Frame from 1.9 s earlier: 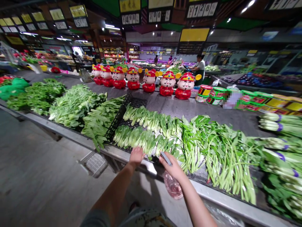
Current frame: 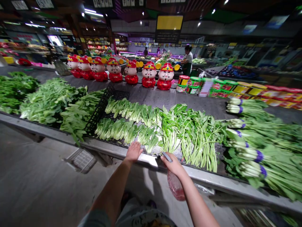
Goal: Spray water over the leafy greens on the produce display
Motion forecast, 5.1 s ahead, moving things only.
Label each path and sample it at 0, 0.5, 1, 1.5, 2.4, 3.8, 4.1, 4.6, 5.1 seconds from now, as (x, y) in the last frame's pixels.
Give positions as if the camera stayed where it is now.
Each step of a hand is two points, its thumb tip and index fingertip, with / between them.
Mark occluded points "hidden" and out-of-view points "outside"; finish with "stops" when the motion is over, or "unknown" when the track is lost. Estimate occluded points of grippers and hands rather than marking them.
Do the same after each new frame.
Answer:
pink translucent spray bottle: (175, 182) (174, 177) (171, 172) (175, 156) (192, 160) (200, 173) (199, 177) (192, 183) (189, 182)
left hand: (142, 149)/(141, 144) (143, 149)/(142, 144) (151, 151)/(152, 144) (156, 149)/(156, 143) (158, 151)/(157, 146) stops
right hand: (162, 156)/(161, 156) (166, 152)/(165, 152) (168, 147)/(168, 146) (172, 134)/(171, 136) (189, 135)/(187, 141) (197, 146)/(194, 146) (195, 150)/(193, 154) (184, 152)/(182, 154) (181, 154)/(179, 151)

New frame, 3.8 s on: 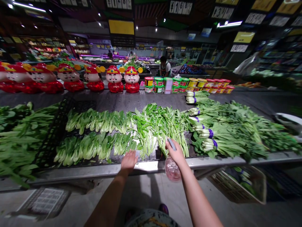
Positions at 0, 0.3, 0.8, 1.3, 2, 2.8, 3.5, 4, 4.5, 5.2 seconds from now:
pink translucent spray bottle: (173, 165) (172, 170) (167, 177) (165, 178) (165, 185) (183, 178) (187, 170) (186, 161) (182, 148) (191, 145)
left hand: (137, 157)/(136, 152) (137, 156)/(136, 152) (137, 157)/(136, 152) (137, 157)/(136, 152) (137, 157)/(136, 152) (145, 155)/(144, 149) (158, 155)/(155, 148) stops
right hand: (167, 141)/(165, 142) (165, 145)/(165, 149) (157, 151)/(156, 152) (154, 154)/(154, 151) (153, 159)/(153, 157) (172, 153)/(171, 152) (177, 147)/(174, 147) (176, 140)/(175, 142) (172, 129)/(171, 132) (181, 125)/(182, 130)

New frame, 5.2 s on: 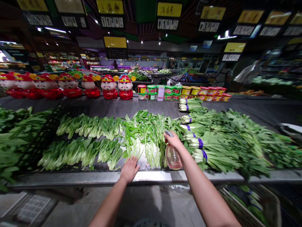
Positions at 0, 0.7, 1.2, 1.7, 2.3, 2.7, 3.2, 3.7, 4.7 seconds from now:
pink translucent spray bottle: (173, 155) (181, 159) (188, 164) (193, 171) (192, 178) (191, 188) (192, 196) (193, 206) (186, 177)
right hand: (164, 133)/(165, 138) (173, 137)/(174, 141) (181, 141)/(180, 142) (185, 146)/(184, 148) (186, 150)/(188, 158) (183, 160)/(183, 164) (183, 166)/(183, 170) (182, 171)/(185, 177) (182, 152)/(181, 153)

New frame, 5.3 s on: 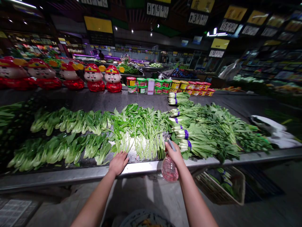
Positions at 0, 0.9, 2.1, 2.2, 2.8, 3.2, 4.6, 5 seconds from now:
pink translucent spray bottle: (169, 166) (164, 162) (150, 158) (147, 157) (129, 165) (125, 169) (128, 183) (128, 172)
left hand: (129, 158)/(128, 154) (129, 158)/(128, 154) (127, 157)/(126, 154) (124, 157)/(124, 154) (107, 161)/(108, 157) (108, 162)/(108, 157) unknown
right hand: (166, 142)/(165, 142) (158, 138)/(158, 143) (143, 133)/(142, 136) (140, 132)/(140, 135) (127, 138)/(127, 143) (123, 142)/(124, 143) (122, 156)/(124, 155) (124, 145)/(125, 148)

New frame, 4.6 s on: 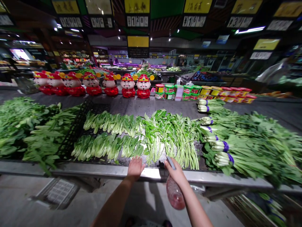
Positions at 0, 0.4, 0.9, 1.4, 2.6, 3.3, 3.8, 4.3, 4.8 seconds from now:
pink translucent spray bottle: (175, 189) (175, 177) (171, 171) (164, 170) (142, 158) (129, 161) (123, 163) (119, 160) (113, 155)
right hand: (165, 160)/(164, 160) (168, 150)/(167, 153) (161, 147)/(160, 147) (153, 146)/(154, 150) (133, 137)/(135, 140) (120, 139)/(123, 143) (114, 141)/(117, 145) (109, 138)/(111, 141) (102, 135)/(104, 139)

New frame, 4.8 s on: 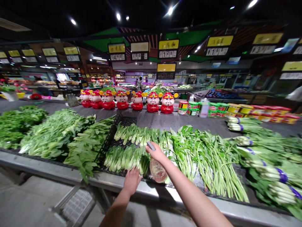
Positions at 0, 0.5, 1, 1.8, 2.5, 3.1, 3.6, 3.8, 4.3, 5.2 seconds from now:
pink translucent spray bottle: (157, 167) (152, 166) (149, 163) (150, 170) (156, 177) (162, 176) (168, 180) (170, 179) (177, 182) (183, 188)
left hand: (141, 175)/(141, 170) (133, 174)/(132, 169) (133, 175)/(132, 169) (134, 174)/(133, 169) (134, 175)/(133, 169) (133, 175)/(132, 170) (134, 175)/(132, 170) (133, 175)/(132, 170) (136, 172)/(135, 169) (152, 179)/(150, 173)
right hand: (146, 146)/(147, 149) (141, 146)/(142, 149) (138, 144)/(139, 147) (139, 149)/(139, 152) (145, 153)/(147, 157) (152, 151)/(153, 155) (158, 153)/(158, 156) (162, 153)/(161, 156) (168, 154)/(167, 158) (175, 159)/(174, 160)

